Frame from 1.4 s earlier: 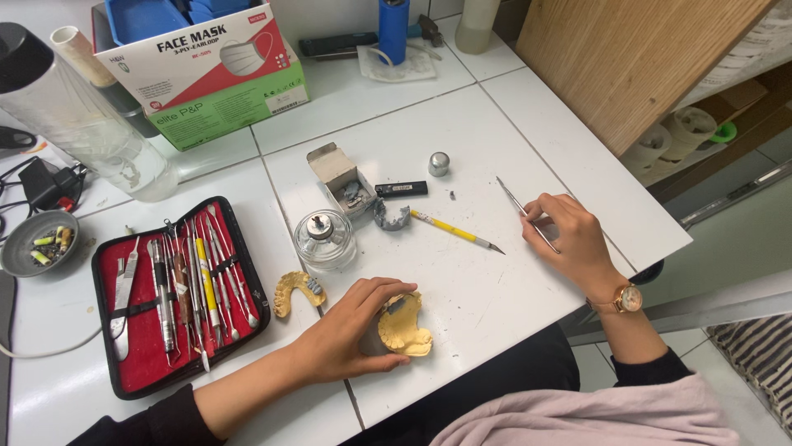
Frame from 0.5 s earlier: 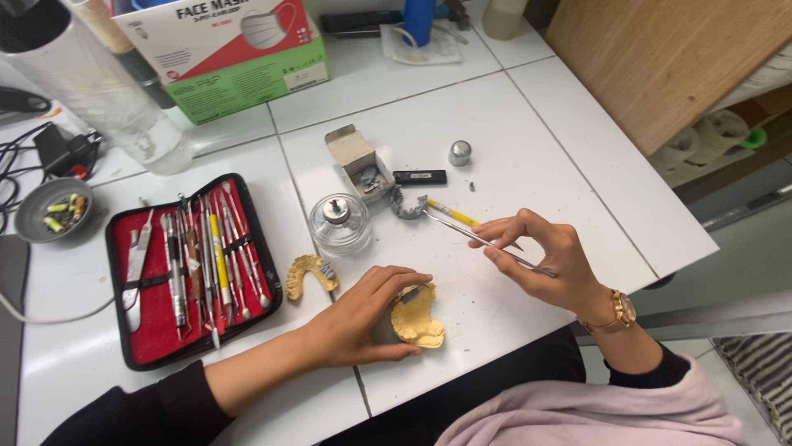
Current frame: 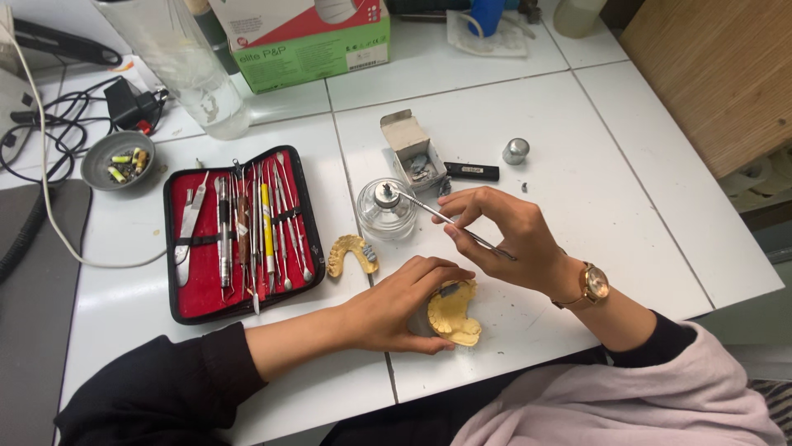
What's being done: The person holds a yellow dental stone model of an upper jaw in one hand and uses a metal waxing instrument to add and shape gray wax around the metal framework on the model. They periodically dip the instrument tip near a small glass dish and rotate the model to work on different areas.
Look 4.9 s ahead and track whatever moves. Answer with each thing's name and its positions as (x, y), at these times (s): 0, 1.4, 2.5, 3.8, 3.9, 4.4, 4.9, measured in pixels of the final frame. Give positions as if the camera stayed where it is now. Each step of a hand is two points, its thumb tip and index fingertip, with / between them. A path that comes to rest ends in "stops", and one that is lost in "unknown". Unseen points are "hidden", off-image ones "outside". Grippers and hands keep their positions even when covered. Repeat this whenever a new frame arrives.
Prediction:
metal waxing instrument: (453, 224) (547, 317) (534, 321) stops
left hand: (446, 349)/(467, 277) (441, 365)/(466, 284) stops
right hand: (448, 228)/(457, 221) (533, 309)/(521, 304) (514, 317)/(500, 306) stops

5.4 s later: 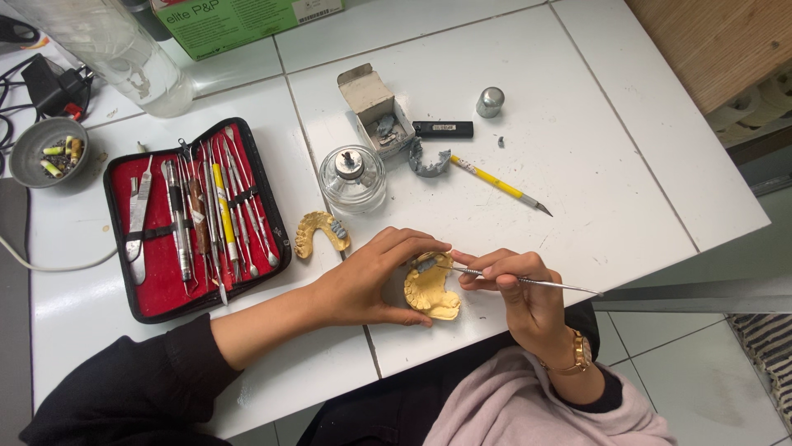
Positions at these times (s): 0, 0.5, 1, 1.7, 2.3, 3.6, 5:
yellow upper-jaw dental stone model: (431, 287) (430, 287) (430, 287) (426, 272) (421, 263) (421, 270) (419, 272)
metal waxing instrument: (517, 279) (517, 278) (518, 278) (528, 259) (525, 274) (522, 301) (516, 307)
left hand: (427, 330)/(447, 250) (428, 328)/(446, 248) (426, 329)/(445, 247) (423, 313)/(434, 219) (428, 293)/(426, 227) (431, 322)/(433, 240) (430, 327)/(431, 242)
right hand: (505, 276)/(489, 270) (505, 274)/(488, 269) (504, 276)/(491, 268) (498, 258)/(510, 243) (490, 273)/(505, 260) (483, 282)/(496, 279) (473, 290)/(488, 287)

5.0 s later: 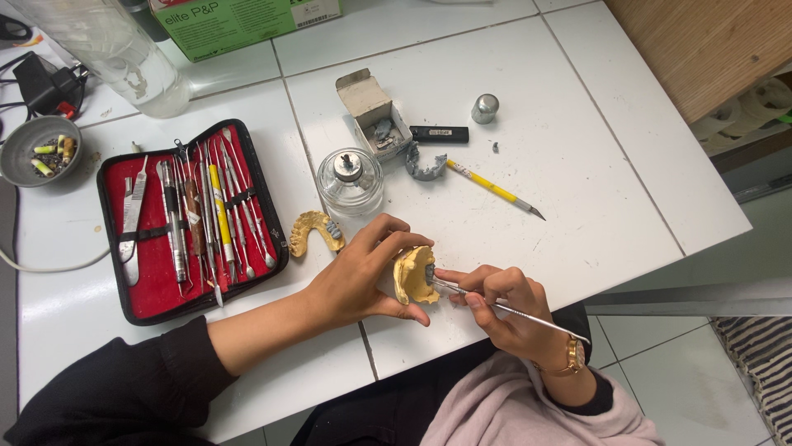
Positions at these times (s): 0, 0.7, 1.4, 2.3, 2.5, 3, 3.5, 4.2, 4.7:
metal waxing instrument: (510, 310) (509, 313) (493, 327) (485, 332) stops
right hand: (468, 294)/(483, 290) (468, 297)/(483, 294) (461, 308)/(481, 316) (452, 307)/(471, 319) stops

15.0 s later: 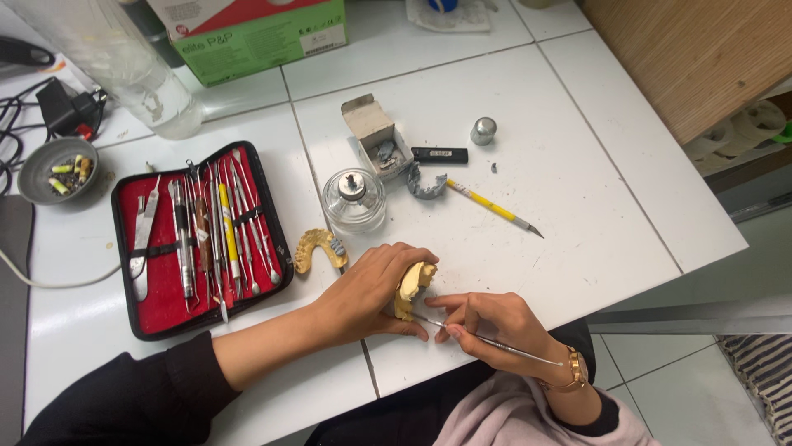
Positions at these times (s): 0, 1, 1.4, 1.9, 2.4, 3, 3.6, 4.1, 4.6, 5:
metal waxing instrument: (486, 341) (436, 180) (429, 182) (425, 188) (432, 181) (428, 190) (524, 249) (558, 293) (537, 288) (524, 289)
left hand: (423, 340)/(433, 259) (426, 344)/(430, 261) (426, 340)/(429, 257) (431, 341)/(430, 257) (452, 335)/(435, 249) (452, 342)/(427, 258) (452, 343)/(431, 256) (459, 330)/(433, 246) (442, 336)/(422, 254) (440, 336)/(420, 255)
right hand: (453, 326)/(469, 330) (412, 173)/(427, 174) (410, 179)/(424, 175) (404, 182)/(417, 177) (410, 177)/(425, 170) (401, 182)/(414, 177) (503, 250)/(510, 241) (527, 276)/(542, 274) (509, 279)/(524, 273) (496, 280)/(509, 275)

